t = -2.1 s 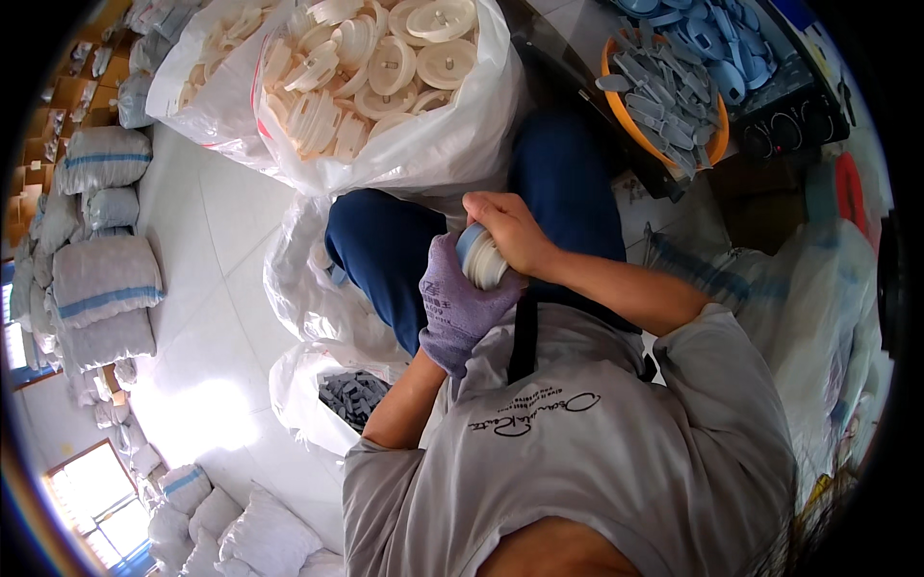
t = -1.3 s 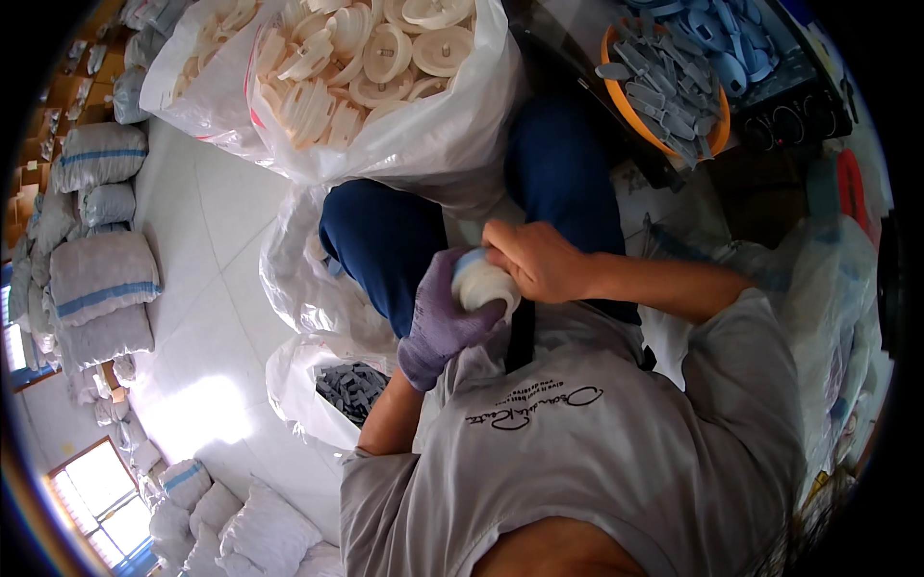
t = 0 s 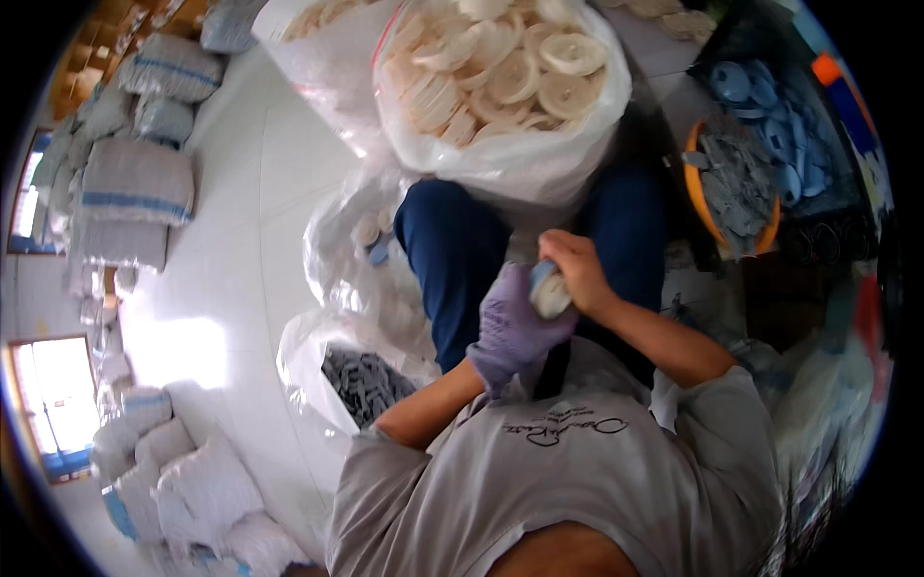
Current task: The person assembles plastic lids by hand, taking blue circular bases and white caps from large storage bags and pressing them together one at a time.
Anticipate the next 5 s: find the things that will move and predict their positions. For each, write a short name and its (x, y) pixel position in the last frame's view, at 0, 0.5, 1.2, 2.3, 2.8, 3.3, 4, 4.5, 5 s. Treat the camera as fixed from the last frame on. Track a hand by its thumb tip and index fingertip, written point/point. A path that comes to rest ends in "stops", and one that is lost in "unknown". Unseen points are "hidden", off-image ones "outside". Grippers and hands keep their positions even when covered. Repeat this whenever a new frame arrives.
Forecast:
blue circular base: hidden hidden hidden (523, 245) (498, 240) (541, 263) (495, 246) (509, 250) (540, 270)
gray plastic lever: hidden hidden hidden (583, 262) (545, 265) (539, 263) (499, 249) (512, 257) (547, 287)
white round cap: (572, 53) (572, 53) (572, 53) (572, 53) (572, 53) (572, 53) (572, 53) (532, 109) (558, 228)
left hand: (570, 312)/(536, 277) (348, 243)/(317, 237) (356, 226)/(346, 220) (520, 245)/(512, 213) (494, 243)/(482, 210) (537, 274)/(530, 220) (491, 250)/(492, 230) (509, 249)/(510, 232) (538, 263)/(539, 245)
right hand: (544, 236)/(544, 262) (722, 160)/(726, 155) (788, 120)/(799, 113) (585, 276)/(584, 261) (555, 281)/(540, 270) (552, 282)/(542, 264) (561, 220)/(552, 206) (573, 107)/(551, 83) (556, 248)/(568, 199)

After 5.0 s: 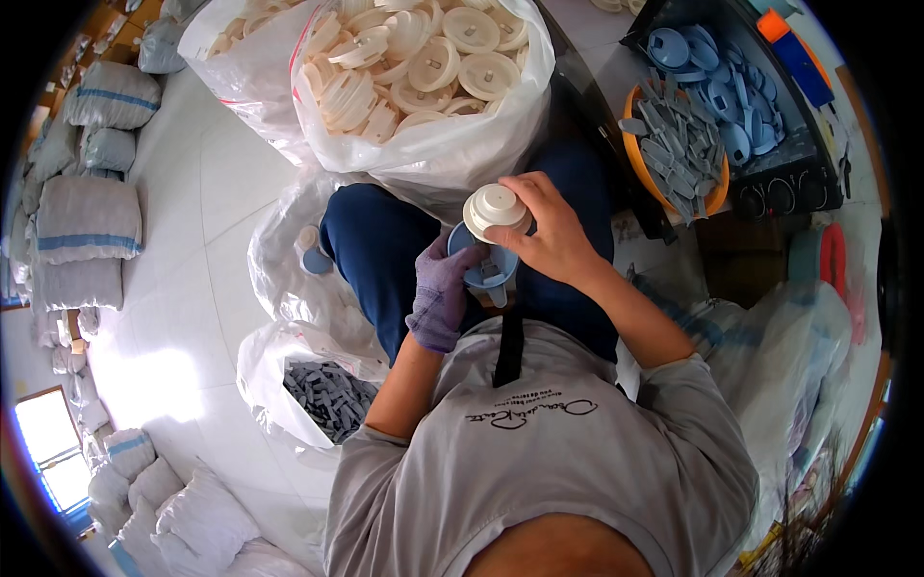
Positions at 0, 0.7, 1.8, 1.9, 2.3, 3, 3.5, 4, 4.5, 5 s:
blue circular base: (482, 257) (489, 279) (482, 289) (482, 291) (483, 285) (474, 296) (482, 280) (489, 265) (479, 250) (481, 248)
white round cap: (495, 212) (489, 241) (487, 261) (487, 260) (486, 253) (483, 268) (471, 258) (505, 277) (490, 266) (495, 267)
left hand: (479, 250)/(479, 231) (445, 239)/(489, 230) (436, 246)/(480, 235) (436, 246)/(478, 231) (433, 240)/(484, 235) (470, 260)/(476, 238) (478, 261)/(465, 230) (525, 298)/(490, 238) (511, 279)/(478, 230) (519, 284)/(485, 238)
right hand: (496, 233)/(504, 181) (501, 264)/(487, 210) (492, 302)/(479, 257) (494, 296)/(481, 256) (495, 293)/(482, 254) (483, 315)/(477, 268) (482, 305)/(483, 251) (504, 217)/(511, 237) (482, 198)/(484, 226) (498, 195)/(495, 230)

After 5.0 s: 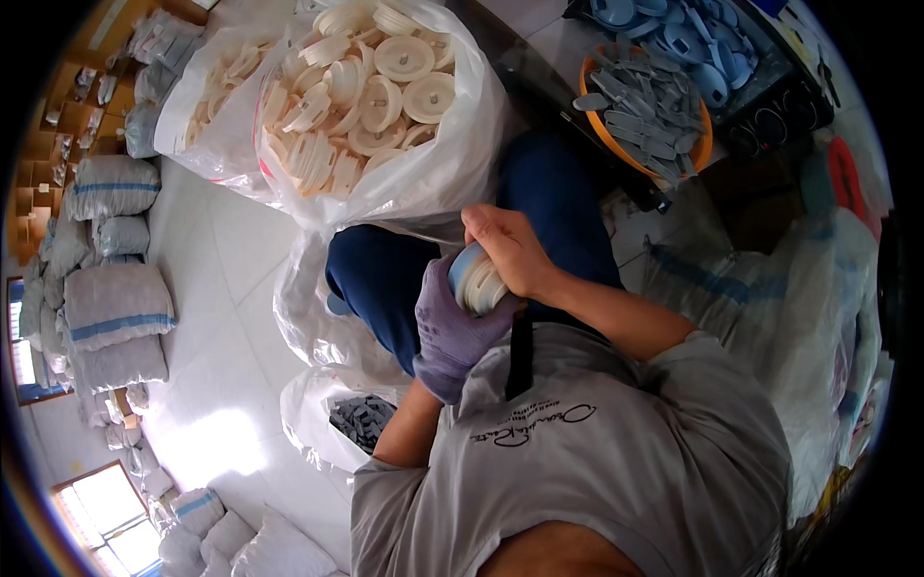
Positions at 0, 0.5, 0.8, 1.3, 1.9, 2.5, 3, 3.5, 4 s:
blue circular base: (465, 268) (299, 291) hidden hidden hidden hidden hidden hidden hidden
white round cap: (482, 283) (316, 294) hidden hidden hidden hidden hidden hidden hidden
blue circular base: hidden hidden hidden hidden (568, 45) (435, 266) (463, 252) (478, 256) (486, 264)
gray plastic lever: hidden hidden hidden (663, 8) (612, 64) (509, 232) (495, 275) (489, 272) (484, 263)
left hand: (511, 294)/(468, 257) (342, 294)/(293, 290) (321, 303)/(297, 303) (319, 290)/(306, 283) (453, 231)/(482, 222) (426, 271)/(427, 240) (467, 271)/(468, 260) (478, 272)/(482, 258) (477, 274)/(451, 237)
right hand: (467, 214)/(476, 247) (531, 149)/(536, 145) (612, 103)/(621, 91) (660, 18)/(676, 12) (612, 81)/(610, 68) (489, 226)/(482, 225) (475, 286)/(469, 276) (504, 274)/(492, 258) (499, 276)/(493, 272)

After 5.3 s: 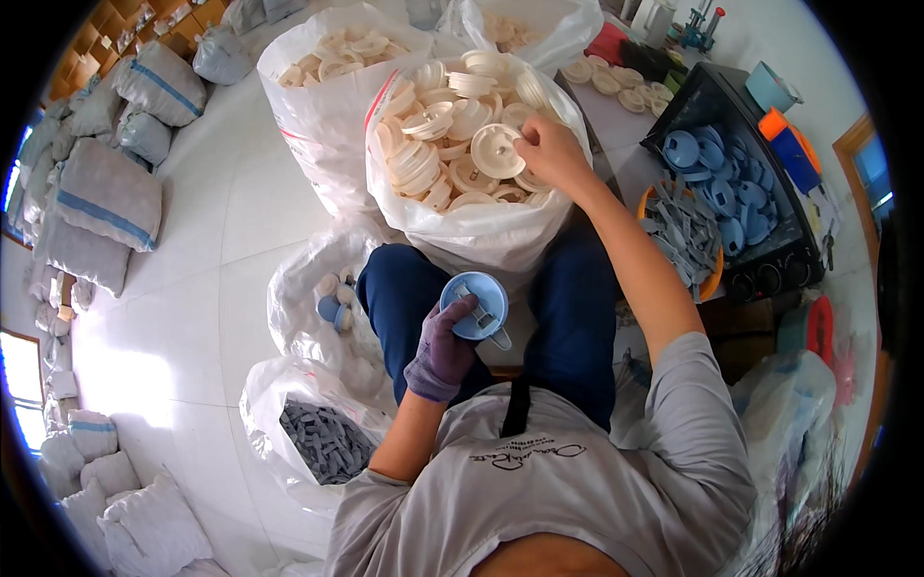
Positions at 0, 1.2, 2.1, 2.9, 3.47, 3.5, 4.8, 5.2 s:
blue circular base: (474, 306) (492, 325) (499, 346) (489, 348) (488, 359) (488, 359) (504, 318) (498, 322)
gray plastic lever: (476, 309) (499, 350) hidden hidden hidden hidden hidden hidden
white round cap: (497, 150) (516, 311) (510, 319) (508, 326) (506, 335) (505, 335) (521, 329) (514, 334)
left hand: (469, 302)/(478, 290) (471, 309)/(505, 290) (465, 311)/(515, 312) (466, 308)/(500, 303) (482, 316)/(502, 305) (484, 317)/(503, 306) (536, 348)/(508, 308) (526, 356)/(501, 311)
right hand: (515, 145)/(526, 142) (519, 335)/(510, 287) (517, 343)/(503, 319) (504, 370)/(504, 324) (498, 375)/(501, 334) (498, 375)/(501, 334) (520, 271)/(516, 299) (510, 282)/(512, 305)

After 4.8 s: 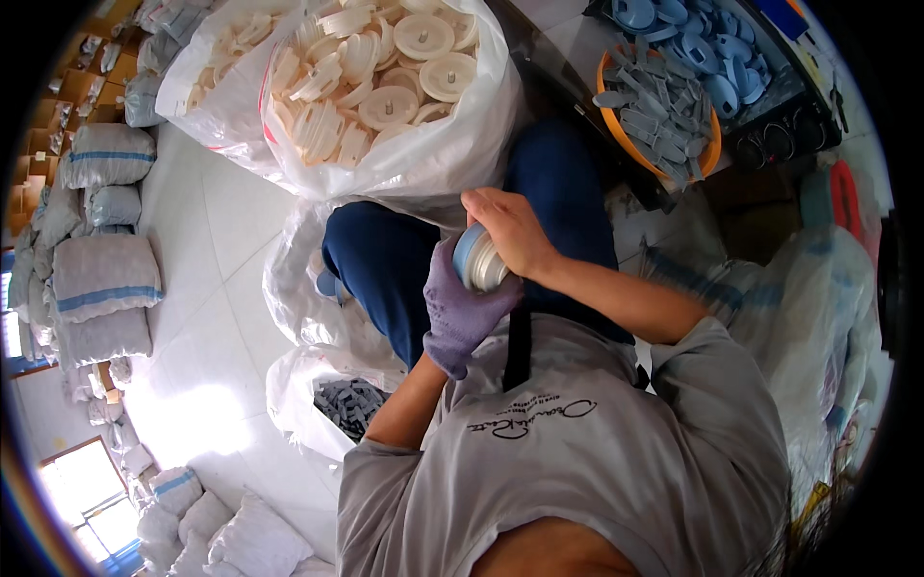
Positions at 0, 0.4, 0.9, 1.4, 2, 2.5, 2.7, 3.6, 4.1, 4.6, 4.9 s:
blue circular base: (468, 251) (462, 258) (470, 286) (470, 255) (473, 274) (458, 268) (386, 253) hidden hidden hidden hidden
white round cap: (487, 261) (481, 268) (486, 310) (492, 267) (489, 285) (473, 279) (400, 269) hidden hidden hidden hidden
blue circular base: hidden hidden hidden hidden hidden hidden hidden hidden hidden (513, 152) (450, 241)
left hand: (515, 275)/(471, 239) (506, 286)/(464, 244) (496, 336)/(477, 274) (516, 283)/(471, 236) (515, 301)/(470, 257) (508, 293)/(465, 262) (416, 280)/(374, 255) (294, 265)/(285, 266) (283, 277)/(273, 272) (464, 199)/(478, 180) (435, 245)/(424, 215)
right hand: (468, 195)/(478, 226) (460, 211)/(474, 234) (491, 288)/(499, 268) (494, 199)/(483, 231) (475, 231)/(495, 245) (454, 226)/(473, 249) (485, 213)/(491, 222) (672, 16)/(678, 21) (728, 44)/(739, 33) (546, 186)/(540, 175) (502, 232)/(496, 223)

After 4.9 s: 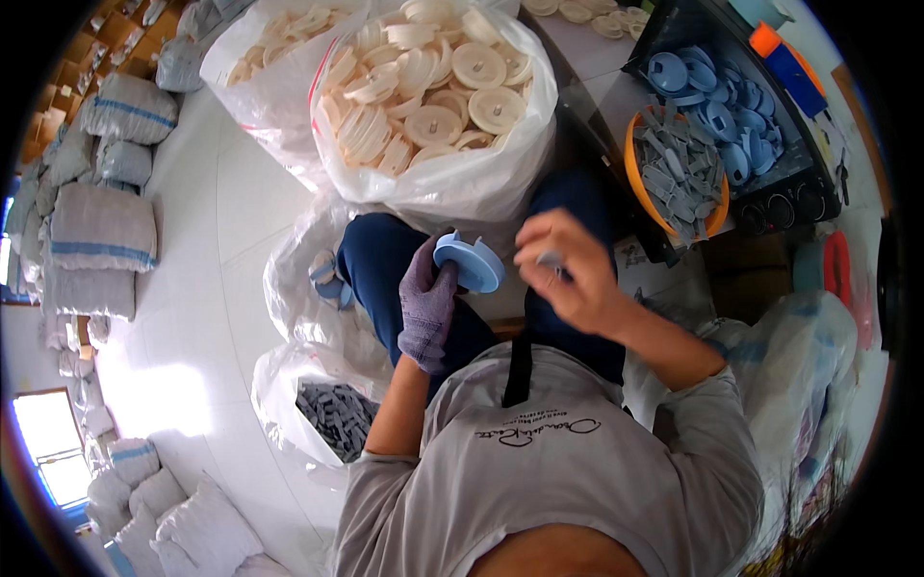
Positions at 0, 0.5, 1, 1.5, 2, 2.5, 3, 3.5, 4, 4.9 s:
blue circular base: (468, 263) (456, 286) (475, 297) (490, 303) (486, 295) (487, 292) (449, 278) (454, 276) (452, 282) (460, 289)
gray plastic lever: (550, 261) (519, 258) (500, 304) (489, 313) (493, 307) (493, 301) (452, 283) (460, 281) (459, 286) (466, 293)
left hand: (454, 264)/(447, 234) (436, 279)/(443, 246) (469, 278)/(477, 256) (491, 276)/(500, 259) (487, 292)/(480, 251) (486, 286)/(472, 246) (434, 275)/(438, 244) (443, 272)/(444, 248) (443, 280)/(443, 255) (450, 283)/(453, 261)
right hand: (529, 261)/(524, 252) (526, 245)/(515, 244) (510, 311)/(508, 315) (508, 321)/(504, 332) (518, 325)/(514, 337) (512, 320)/(508, 331) (616, 527)/outside (597, 481)/outside (558, 442)/outside (551, 443)/(355, 515)

